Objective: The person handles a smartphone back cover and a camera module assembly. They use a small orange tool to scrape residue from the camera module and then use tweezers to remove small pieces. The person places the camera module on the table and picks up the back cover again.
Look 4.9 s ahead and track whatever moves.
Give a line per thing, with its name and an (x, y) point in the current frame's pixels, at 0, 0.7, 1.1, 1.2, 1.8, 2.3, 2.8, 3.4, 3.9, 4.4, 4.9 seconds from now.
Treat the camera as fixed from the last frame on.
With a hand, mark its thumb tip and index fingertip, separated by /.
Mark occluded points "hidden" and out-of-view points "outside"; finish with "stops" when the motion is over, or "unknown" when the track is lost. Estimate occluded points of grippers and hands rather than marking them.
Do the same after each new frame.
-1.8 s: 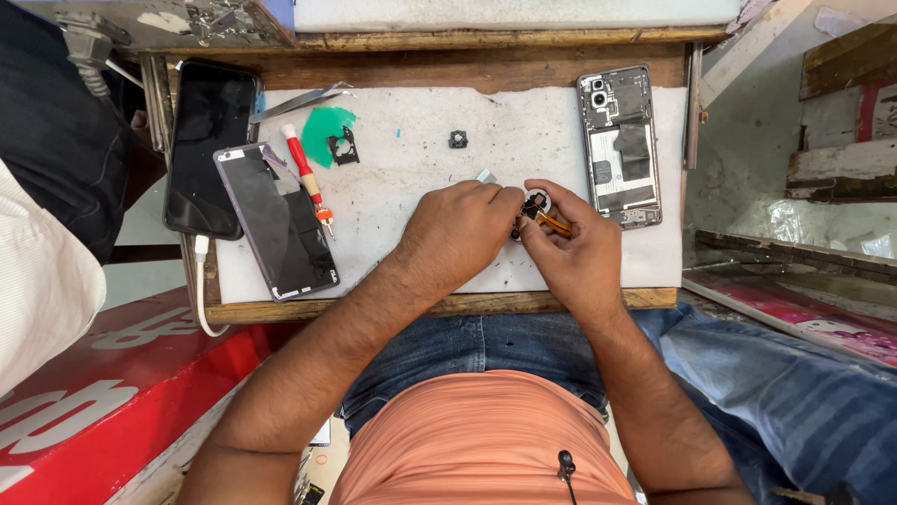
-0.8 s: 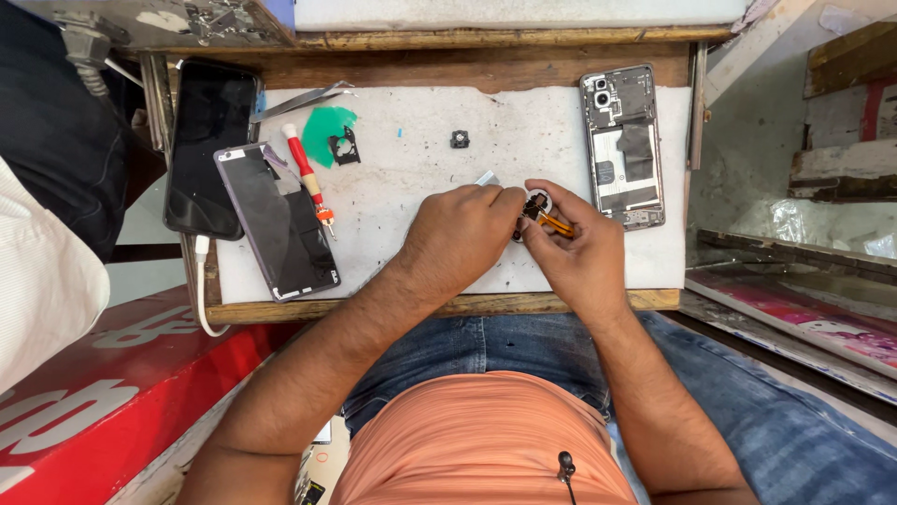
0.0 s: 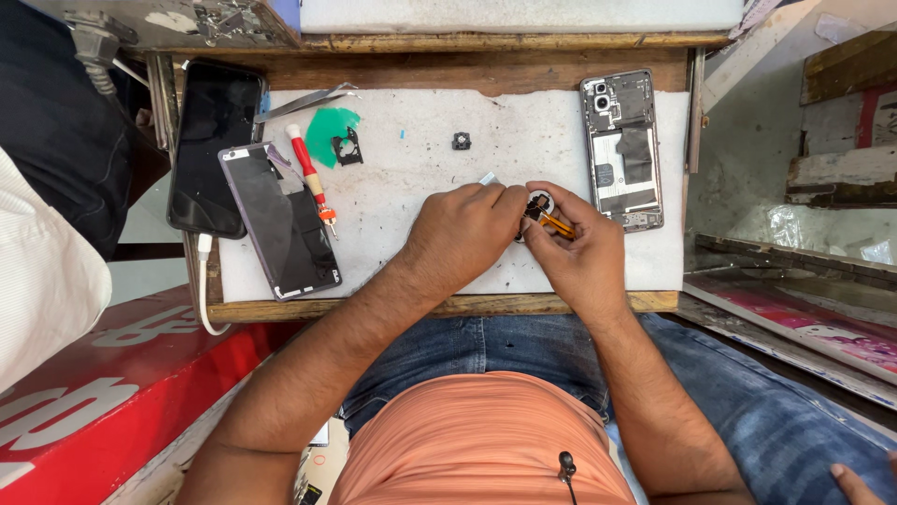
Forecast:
left hand: (516, 217)/(511, 204) (516, 219)/(512, 205) (507, 198)/(492, 194) (513, 210)/(508, 196) (521, 214)/(516, 198) (519, 214)/(518, 198) (520, 215)/(517, 200) (516, 222)/(513, 202) (515, 214)/(512, 205) (511, 221)/(507, 210) (488, 211)/(472, 205)
right hand: (524, 223)/(530, 188) (523, 226)/(528, 188) (524, 227)/(533, 189) (525, 228)/(534, 190) (523, 226)/(530, 189) (525, 225)/(530, 189) (525, 226)/(529, 190) (524, 227)/(528, 191) (522, 226)/(529, 189) (517, 230)/(524, 191) (548, 219)/(564, 200)

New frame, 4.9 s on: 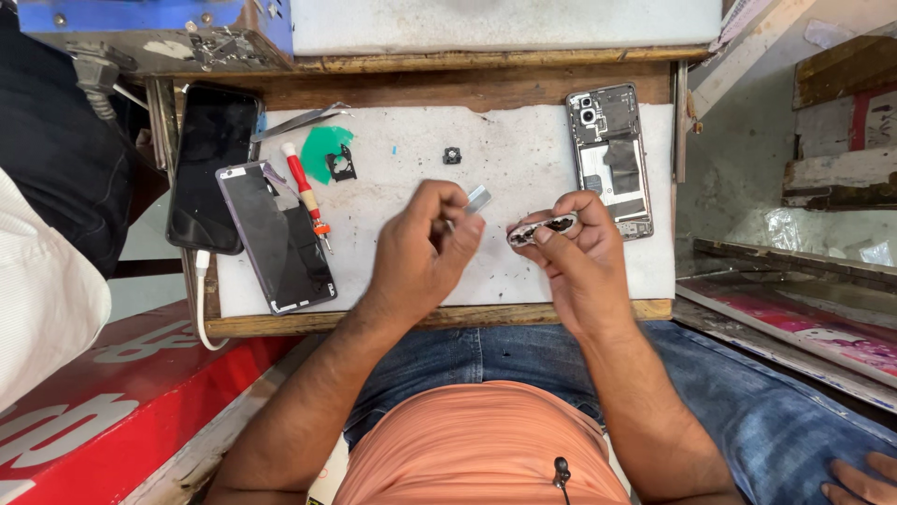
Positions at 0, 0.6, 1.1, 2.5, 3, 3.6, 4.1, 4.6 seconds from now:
camera module housing with orange flex cable: (542, 227) (500, 232) (497, 214) (504, 224) (505, 224) (501, 222) stops
left hand: (480, 223)/(465, 217) (485, 227)/(480, 204) (495, 238)/(491, 199) (502, 250)/(502, 209) (502, 250)/(503, 210) (501, 248)/(503, 209) (500, 247)/(504, 209) (498, 240)/(503, 205)
right hand: (539, 229)/(555, 211) (525, 242)/(516, 229) (520, 225)/(507, 215) (519, 232)/(511, 227) (519, 235)/(511, 227) (516, 235)/(511, 223) stops

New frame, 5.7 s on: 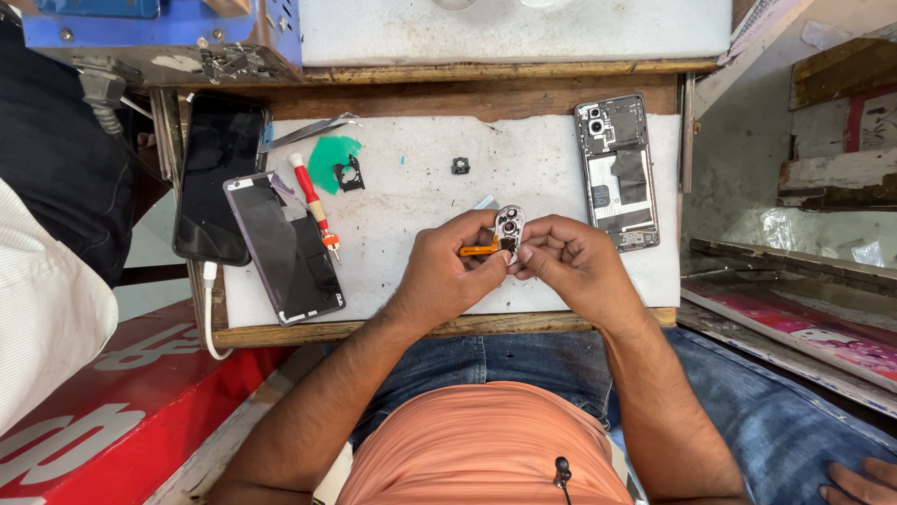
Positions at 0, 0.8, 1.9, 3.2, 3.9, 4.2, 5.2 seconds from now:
camera module housing with orange flex cable: (509, 233) (510, 233) (506, 228) (511, 231) (523, 273) (533, 304) (545, 325)
left hand: (506, 257)/(511, 224) (505, 257)/(509, 227) (506, 253)/(506, 221) (510, 258)/(510, 224) (515, 310)/(521, 227) (529, 343)/(544, 246) (533, 352)/(563, 273)
right hand: (524, 251)/(514, 238) (530, 240)/(519, 235) (521, 244)/(522, 226) (523, 241)/(533, 239) (565, 285)/(571, 255) (556, 325)/(542, 290) (554, 324)/(550, 310)

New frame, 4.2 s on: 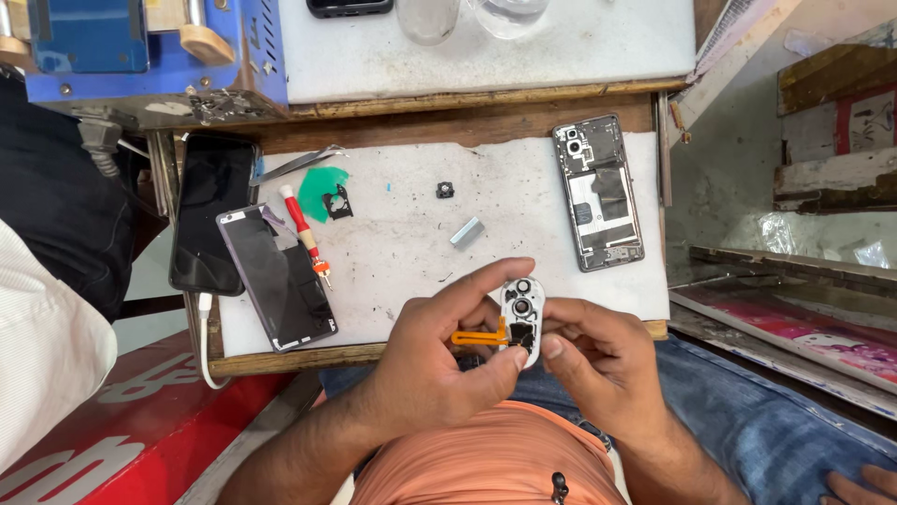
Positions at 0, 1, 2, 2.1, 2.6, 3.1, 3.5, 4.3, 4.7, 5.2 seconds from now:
camera module housing with orange flex cable: (521, 321) (534, 342) (508, 316) (506, 312) (515, 317) (525, 335) (528, 338) (526, 339) (562, 301) (575, 302)
left hand: (517, 360)/(527, 264) (522, 369)/(545, 290) (516, 357)/(536, 291) (517, 359)/(536, 285) (518, 370)/(525, 259) (531, 394)/(541, 271) (533, 404)/(543, 273) (522, 399)/(538, 271) (508, 375)/(492, 300) (550, 396)/(558, 378)
right hand: (547, 341)/(532, 306) (544, 340)/(539, 326) (572, 297)/(570, 292) (581, 291)/(581, 283) (598, 298)/(589, 293) (558, 339)/(565, 281) (560, 341)/(573, 284) (556, 347)/(566, 279) (578, 319)/(621, 264) (588, 322)/(640, 290)

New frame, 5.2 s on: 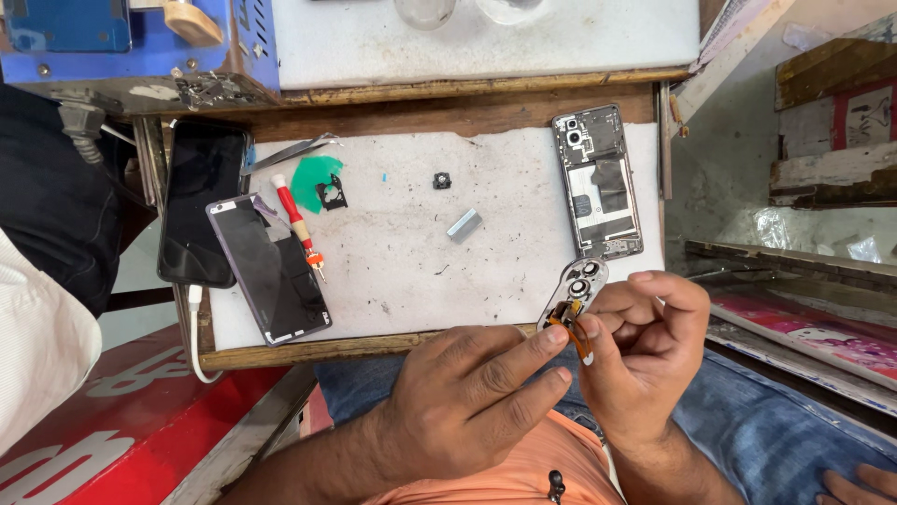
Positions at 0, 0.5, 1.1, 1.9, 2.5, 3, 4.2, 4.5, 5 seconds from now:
camera module housing with orange flex cable: (573, 296) (581, 298) (561, 312) (555, 307) (559, 311) (553, 307) (576, 351) (556, 307) (511, 264)
left hand: (547, 390)/(556, 372) (547, 375)/(556, 357) (522, 338)/(519, 308) (533, 322)/(524, 299) (503, 321)/(499, 324) (515, 328)/(524, 322) (540, 388)/(545, 370) (490, 298)/(501, 296) (391, 167)/(384, 152)
right hand: (585, 316)/(638, 285) (597, 338)/(589, 315) (570, 330)/(590, 278) (561, 328)/(563, 275) (571, 320)/(566, 267) (566, 316)/(561, 256) (577, 371)/(600, 300) (559, 321)/(573, 259) (514, 273)/(514, 227)

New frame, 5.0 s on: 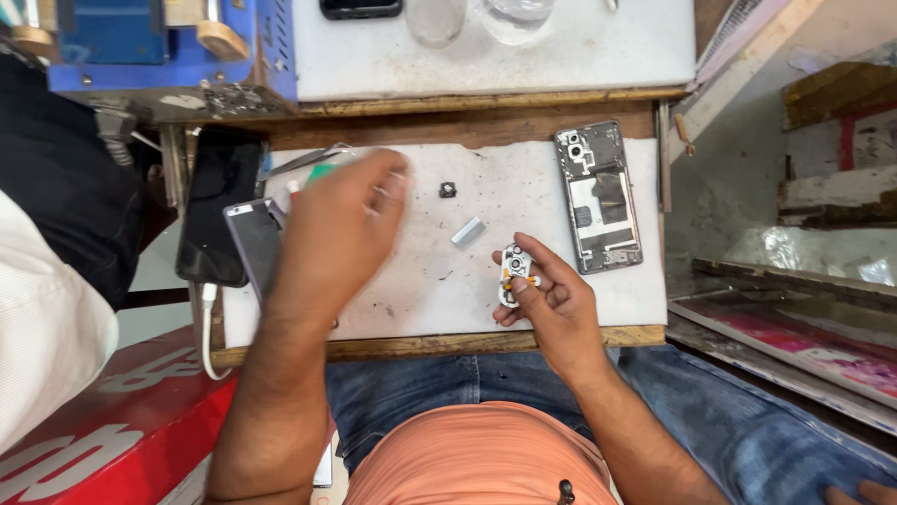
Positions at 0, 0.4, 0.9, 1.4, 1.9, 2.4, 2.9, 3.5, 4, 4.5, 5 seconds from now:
camera module housing with orange flex cable: (514, 275) (515, 272) (528, 275) (551, 287) (550, 290) (552, 300) (554, 304) (556, 309) (544, 306) (551, 299) (547, 292)
metal tweezers: (303, 160) (304, 158) (388, 232) (493, 323) (493, 323) (483, 339) (445, 334) (497, 340) (501, 329) (500, 325) (506, 341)
left hand: (401, 177)/(395, 163) (299, 174)/(284, 146) (435, 283)/(452, 262) (472, 350)/(489, 305) (470, 349)/(487, 309) (474, 353)/(485, 324) (436, 357)/(446, 318) (469, 370)/(492, 325) (474, 368)/(500, 322) (473, 360)/(496, 312) (480, 359)/(510, 325)
right hand: (517, 284)/(518, 239) (517, 280)/(517, 236) (532, 284)/(536, 236) (556, 302)/(570, 245) (555, 308)/(567, 251) (562, 317)/(566, 260) (619, 422)/(630, 346) (567, 327)/(576, 262) (551, 318)/(556, 269) (556, 315)/(564, 266) (555, 305)/(558, 248)

